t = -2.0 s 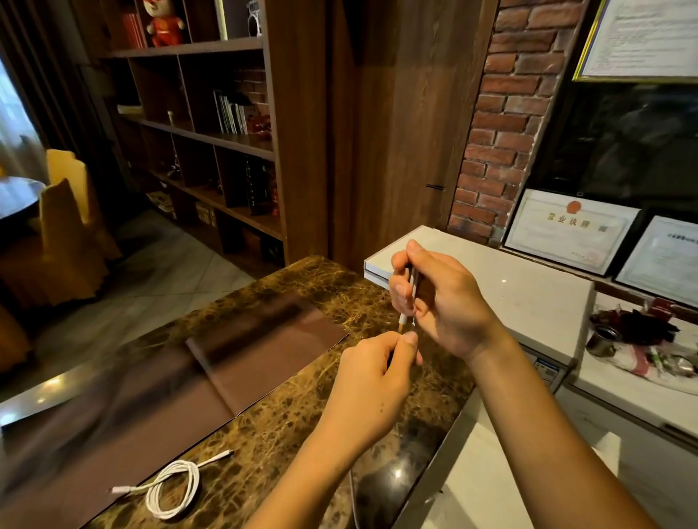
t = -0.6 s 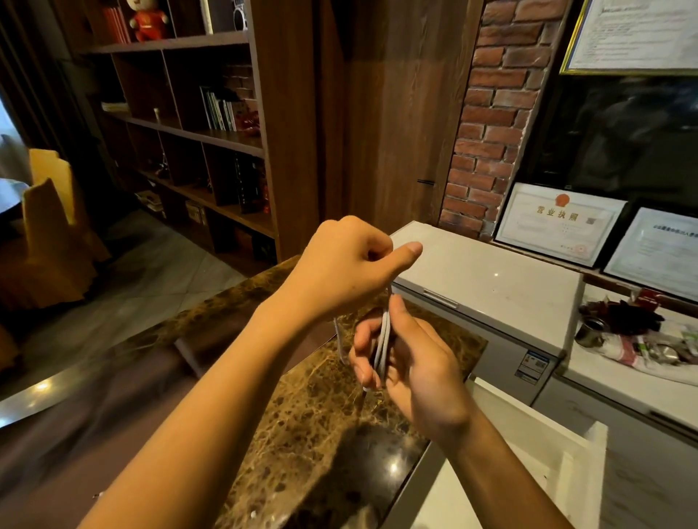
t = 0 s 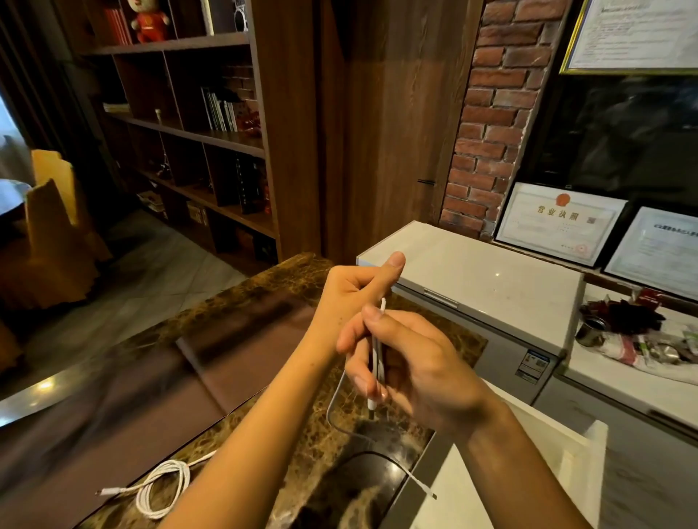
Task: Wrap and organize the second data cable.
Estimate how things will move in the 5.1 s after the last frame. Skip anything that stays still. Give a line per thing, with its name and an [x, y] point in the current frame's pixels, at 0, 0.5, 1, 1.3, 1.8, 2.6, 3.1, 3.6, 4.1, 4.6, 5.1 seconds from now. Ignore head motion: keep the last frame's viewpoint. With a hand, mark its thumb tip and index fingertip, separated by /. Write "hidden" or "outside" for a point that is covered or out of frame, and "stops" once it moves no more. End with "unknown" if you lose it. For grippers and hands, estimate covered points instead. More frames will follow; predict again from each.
white USB data cable: [377, 360] [376, 311] [381, 298] [387, 305] [375, 316] [342, 370] [369, 328] [383, 286] [391, 295] [378, 297] [359, 323]
left hand: [404, 258]/[372, 307] [370, 311]/[378, 335] [392, 341]/[386, 377] [400, 341]/[392, 380] [388, 323]/[374, 360] [369, 245]/[339, 292] [366, 323]/[368, 340] [363, 332]/[371, 365] [401, 349]/[383, 385] [407, 364]/[366, 406] [372, 347]/[344, 381]
right hand: [364, 305]/[336, 346] [374, 258]/[344, 286] [378, 245]/[350, 273] [382, 256]/[356, 284] [368, 275]/[342, 303] [337, 317]/[311, 369] [360, 282]/[341, 324] [378, 236]/[351, 275] [388, 243]/[358, 277] [381, 249]/[349, 276] [356, 278]/[333, 303]

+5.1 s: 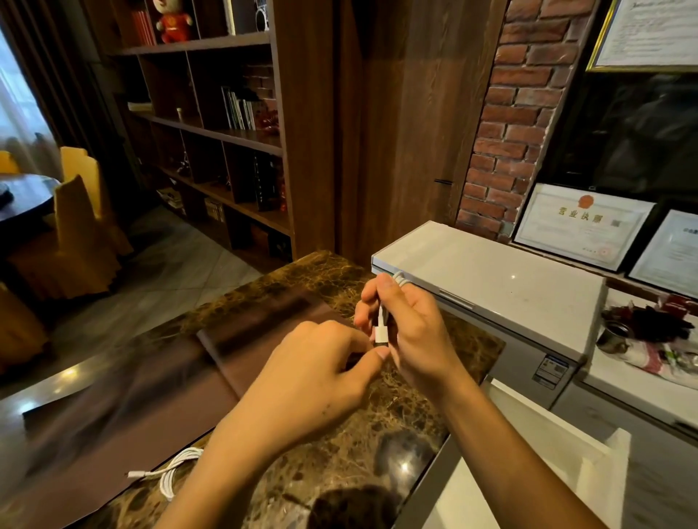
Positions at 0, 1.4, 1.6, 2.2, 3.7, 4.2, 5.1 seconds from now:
white USB data cable: [383, 319] [342, 379] [345, 377] [356, 327] [365, 350] [363, 333] [341, 339]
left hand: [397, 343]/[367, 375] [364, 269]/[365, 293] [363, 270]/[365, 297] [360, 353]/[364, 353] [365, 370]/[377, 373] [360, 367]/[350, 329] [340, 345]/[341, 341]
right hand: [380, 274]/[357, 299] [315, 338]/[310, 388] [321, 337]/[319, 385] [353, 290]/[338, 320] [374, 275]/[362, 297] [379, 287]/[345, 282] [361, 312]/[329, 303]

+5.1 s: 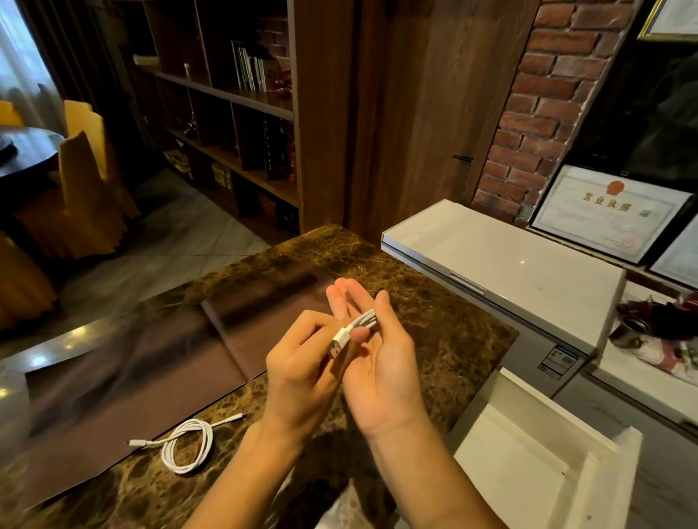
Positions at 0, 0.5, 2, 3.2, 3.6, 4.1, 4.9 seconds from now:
white USB data cable: [356, 325] [348, 323] [317, 344] [327, 324] [315, 329] [323, 328] [314, 321]
left hand: [354, 332]/[355, 327] [337, 309]/[343, 310] [305, 294]/[320, 307] [321, 320]/[319, 306] [312, 317]/[312, 297] [297, 315]/[317, 297] [276, 296]/[312, 300]
right hand: [379, 297]/[344, 284] [366, 304]/[331, 294] [328, 313]/[327, 281] [354, 298]/[339, 309] [341, 304]/[325, 306] [353, 300]/[335, 303] [344, 305]/[325, 331]

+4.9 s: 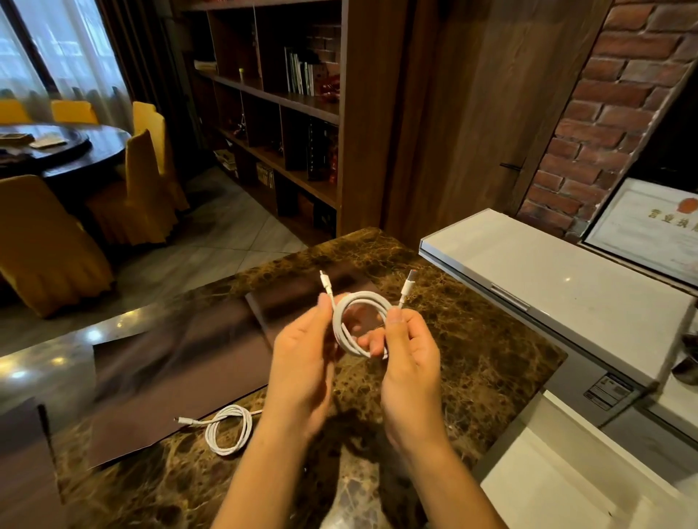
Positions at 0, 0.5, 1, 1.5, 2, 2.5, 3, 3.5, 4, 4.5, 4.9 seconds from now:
white USB data cable: [363, 323] [366, 340] [363, 340] [364, 334] [367, 332] [375, 335] [360, 345] [368, 345] [351, 330] [371, 348] [375, 341]
left hand: [329, 295]/[362, 302] [345, 320]/[367, 329] [336, 317]/[360, 332] [333, 311]/[355, 328] [339, 304]/[355, 334] [342, 311]/[366, 315] [329, 323]/[352, 341] [339, 327]/[364, 353] [315, 321]/[343, 332] [344, 321]/[369, 339] [342, 318]/[365, 344]
right hand: [394, 309]/[374, 334] [382, 323]/[356, 320] [388, 313]/[380, 299] [400, 304]/[395, 286] [383, 319]/[371, 304] [367, 348]/[381, 288] [396, 311]/[383, 304] [433, 290]/[422, 283] [431, 302]/[401, 294] [378, 340]/[362, 332] [363, 371]/[364, 329]

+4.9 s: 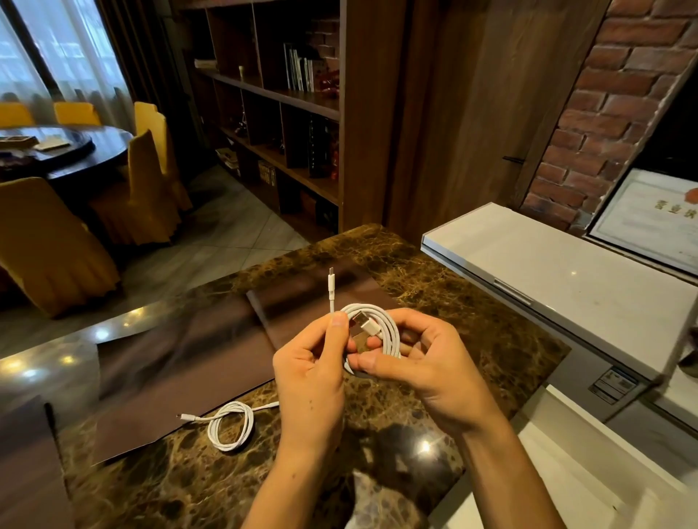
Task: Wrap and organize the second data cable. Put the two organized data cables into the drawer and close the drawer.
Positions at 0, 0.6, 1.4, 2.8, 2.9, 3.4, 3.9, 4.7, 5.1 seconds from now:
white USB data cable: [371, 336] [356, 348] [344, 382] [156, 478] [156, 477] [148, 477] [242, 443] [536, 519] [515, 506]
white data cable: [230, 425] [230, 425] [230, 425] [219, 427] [221, 427] [221, 419] [302, 406] [576, 476] [552, 470]
left hand: [338, 313]/[361, 339] [335, 328]/[357, 325] [322, 371]/[341, 390] [143, 483]/[137, 469] [144, 483]/[139, 469] [139, 483]/[136, 471] [231, 447]/[235, 428] [509, 512]/[507, 497] [497, 505]/[499, 503]
right hand: [359, 366]/[360, 324] [369, 326]/[371, 313] [370, 341]/[366, 342] [230, 418]/[239, 442] [232, 427]/[240, 442] [242, 419]/[243, 426] [324, 412]/[323, 419] [588, 483]/[588, 485] [556, 468]/[558, 469]

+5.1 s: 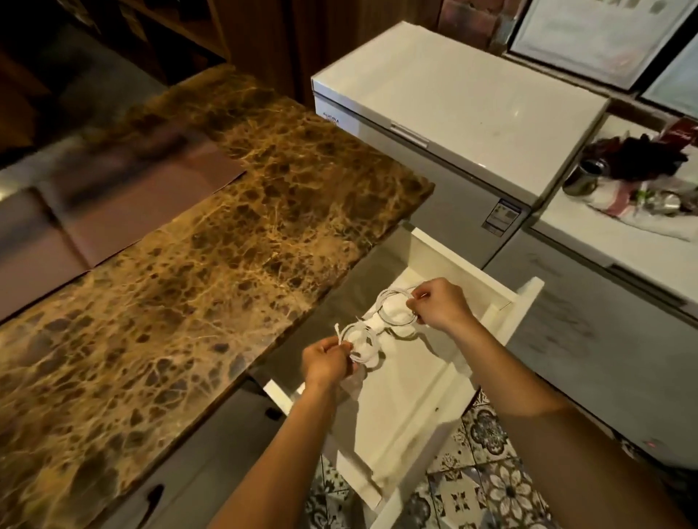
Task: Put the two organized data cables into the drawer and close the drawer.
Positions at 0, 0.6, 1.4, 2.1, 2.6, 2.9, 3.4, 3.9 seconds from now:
white USB data cable: [359, 345] [339, 338] [324, 349] [324, 349] [324, 349] [324, 349] hidden hidden
white data cable: [397, 308] [371, 308] [362, 326] [362, 326] [362, 326] [362, 326] hidden hidden
white drawer with black handle: [404, 371] [404, 371] [404, 371] [394, 377] [383, 361] [371, 339] [352, 312] [340, 293]
left hand: [349, 347]/[352, 344] [295, 348]/[298, 358] [394, 417]/[406, 415] outside outside/[364, 516] [325, 517]/[343, 490] [276, 454]/[286, 435] [245, 412]/[254, 401]
right hand: [406, 304]/[409, 305] [378, 303]/[385, 304] [450, 336]/[454, 315] [426, 499]/[429, 463] [405, 478]/[409, 444] [381, 455]/[382, 425] [328, 404]/[332, 397] [288, 364]/[302, 339]

